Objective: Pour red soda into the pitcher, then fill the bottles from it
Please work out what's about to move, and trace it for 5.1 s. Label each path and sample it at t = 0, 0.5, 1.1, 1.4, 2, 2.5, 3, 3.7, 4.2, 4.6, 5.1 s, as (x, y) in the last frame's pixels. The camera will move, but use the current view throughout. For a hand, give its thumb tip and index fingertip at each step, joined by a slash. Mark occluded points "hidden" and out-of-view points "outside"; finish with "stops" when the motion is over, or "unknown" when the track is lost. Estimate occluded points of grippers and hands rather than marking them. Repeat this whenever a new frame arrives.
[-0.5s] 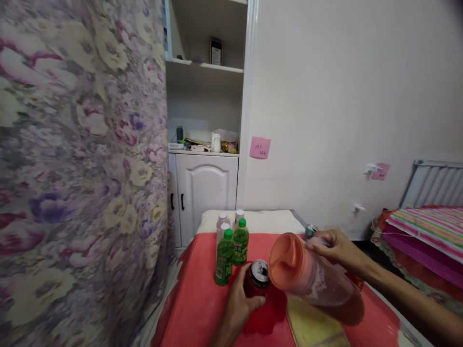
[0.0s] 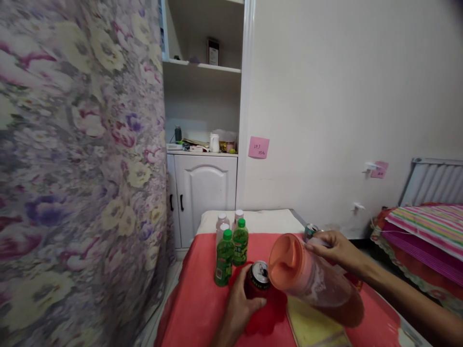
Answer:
clear pitcher with orange lid: (314, 277) (313, 276) (313, 278) (311, 277) (312, 273) (309, 271) stops
right hand: (305, 243)/(324, 252) (304, 243)/(323, 253) (305, 244)/(323, 253) (305, 242)/(323, 253) (317, 240)/(333, 253) (316, 239)/(332, 253) (311, 239)/(328, 252) (303, 240)/(322, 248) stops

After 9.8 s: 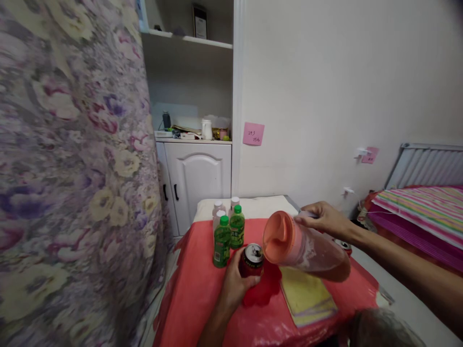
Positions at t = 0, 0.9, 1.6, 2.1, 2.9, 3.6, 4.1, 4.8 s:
red soda can with black rim: (251, 262) (252, 262) (252, 262) (251, 260) (252, 259) (256, 263) (257, 263) (259, 268)
right hand: (295, 220)/(313, 224) (293, 220)/(311, 226) (294, 221)/(312, 228) (303, 223)/(318, 234) (334, 233)/(338, 249) (332, 241)/(331, 252) (344, 276)/(347, 262) (261, 289)/(264, 255)

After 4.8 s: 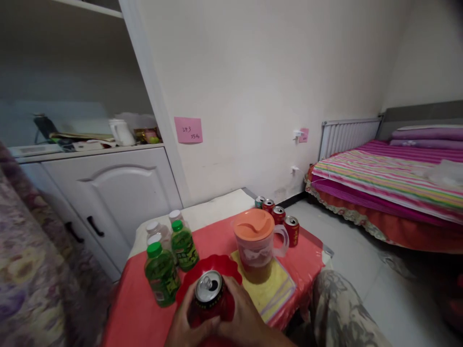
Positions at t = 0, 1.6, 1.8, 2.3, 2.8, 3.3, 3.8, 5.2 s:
red soda can with black rim: (210, 298) (311, 240) (309, 241) (308, 241) (307, 243) (306, 243) (308, 246) (302, 256)
right hand: (210, 329)/(213, 279) (303, 248)/(313, 234) (302, 248)/(312, 234) (301, 250)/(310, 235) (302, 252)/(308, 236) (301, 253)/(306, 237) (303, 255)/(311, 236) unknown

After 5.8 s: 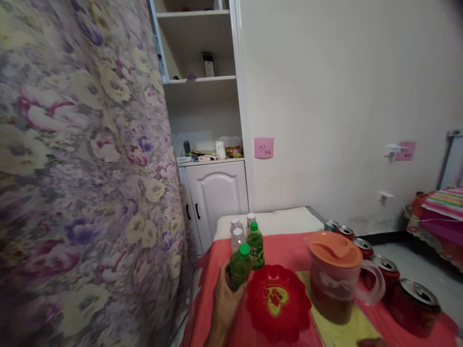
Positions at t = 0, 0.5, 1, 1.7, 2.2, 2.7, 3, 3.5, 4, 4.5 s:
green plastic bottle: (239, 269) (260, 293) (266, 300) (267, 300) (267, 299) (267, 300) (266, 299) (258, 288) (264, 273) (264, 270)
green bottle cap: (245, 250) (287, 284) (293, 292) (295, 292) (295, 291) (299, 295) (309, 297) (350, 338) (392, 329) (386, 329)
left hand: (245, 278)/(234, 261) (246, 307)/(249, 280) (249, 315)/(256, 286) (250, 311)/(257, 285) (252, 312)/(258, 285) (252, 313)/(259, 285) (252, 310)/(256, 284) (261, 300)/(253, 273) (272, 284)/(258, 263) (273, 283)/(258, 260)

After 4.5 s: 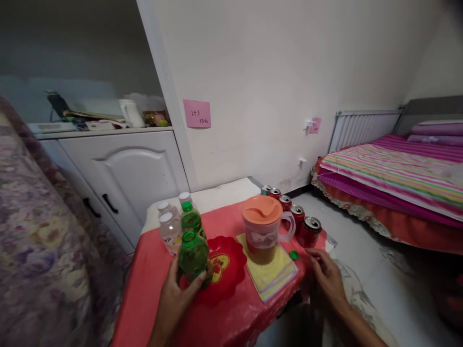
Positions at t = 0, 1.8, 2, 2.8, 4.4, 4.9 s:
clear pitcher with orange lid: (262, 227) hidden (256, 235) (248, 248) (248, 236) (246, 236)
green plastic bottle: (194, 258) (202, 268) (204, 269) (207, 266) (211, 267) (211, 266)
left hand: (204, 268)/(189, 249) (209, 279)/(202, 254) (210, 282)/(204, 253) (213, 286)/(205, 254) (212, 290)/(208, 256) (213, 290)/(207, 254)

